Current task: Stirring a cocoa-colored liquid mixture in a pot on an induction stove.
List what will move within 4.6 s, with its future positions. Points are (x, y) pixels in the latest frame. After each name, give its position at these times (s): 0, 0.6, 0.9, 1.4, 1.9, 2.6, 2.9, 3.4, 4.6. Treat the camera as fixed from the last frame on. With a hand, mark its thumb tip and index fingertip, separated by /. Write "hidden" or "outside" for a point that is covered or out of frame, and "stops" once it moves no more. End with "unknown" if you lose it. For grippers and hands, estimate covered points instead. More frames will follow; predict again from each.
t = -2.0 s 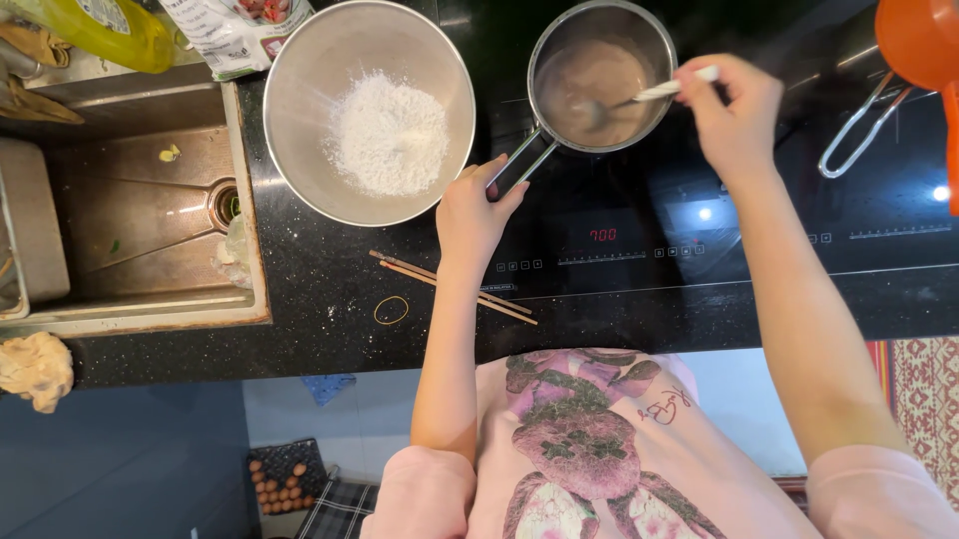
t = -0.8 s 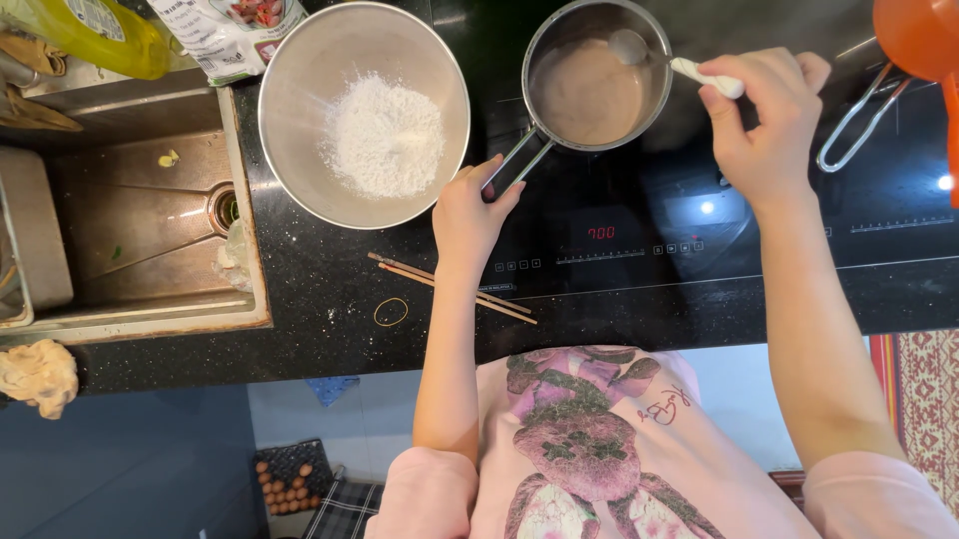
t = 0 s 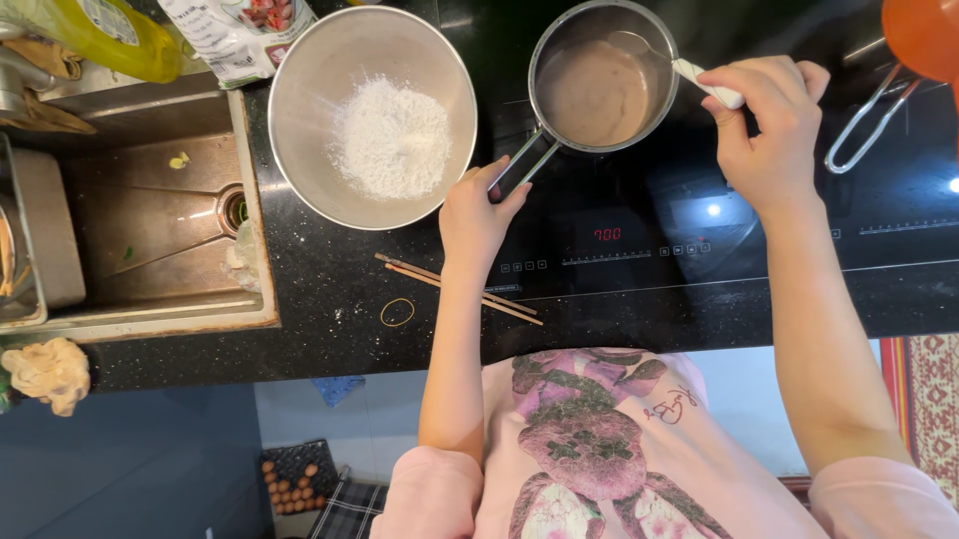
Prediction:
metal spoon with white handle: (677, 66) (679, 70) (679, 70) (680, 72) (699, 79) (695, 80) (691, 79) (685, 82) (666, 107)
right hand: (722, 105)/(714, 97) (722, 109)/(714, 100) (721, 110)/(716, 100) (725, 112)/(718, 103) (747, 117)/(746, 100) (737, 119)/(734, 102) (733, 119)/(731, 102) (723, 119)/(722, 104) (698, 123)/(702, 112)

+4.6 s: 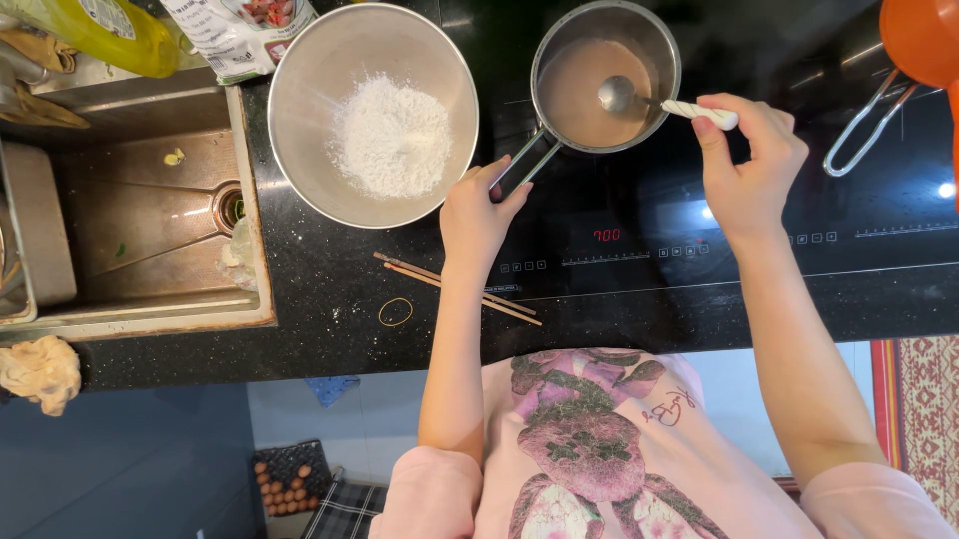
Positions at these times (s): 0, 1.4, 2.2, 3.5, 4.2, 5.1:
metal spoon with white handle: (668, 106) (671, 108) (670, 109) (655, 74) (660, 88) (660, 104)
right hand: (700, 122)/(704, 112) (700, 120)/(704, 110) (699, 120)/(705, 110) (673, 85)/(672, 79) (671, 82)/(674, 86) (687, 76)/(687, 83)

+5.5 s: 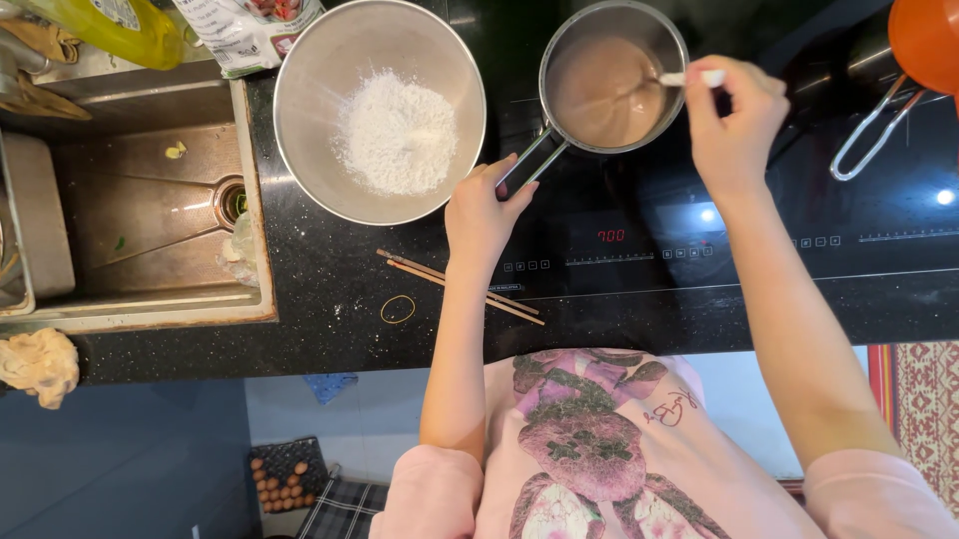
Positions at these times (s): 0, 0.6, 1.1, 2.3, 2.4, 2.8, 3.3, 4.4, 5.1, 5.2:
metal spoon with white handle: (664, 79) (665, 80) (677, 81) (684, 81) stops
right hand: (687, 72)/(690, 73) (691, 84)/(689, 78) (721, 94)/(714, 88) (724, 121)/(717, 111) stops

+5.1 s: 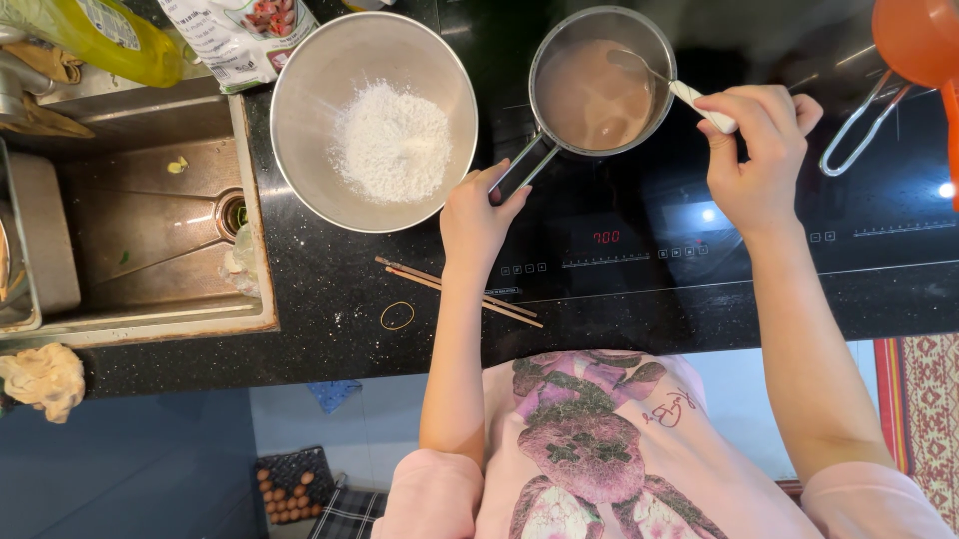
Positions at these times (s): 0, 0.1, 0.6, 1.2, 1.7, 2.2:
metal spoon with white handle: (674, 87) (675, 88) (673, 87) (673, 95) (666, 109) (642, 123)
right hand: (711, 125)/(704, 114) (709, 125)/(703, 115) (710, 125)/(705, 120) (709, 124)/(706, 111) (706, 117)/(705, 111) (698, 109)/(687, 106)

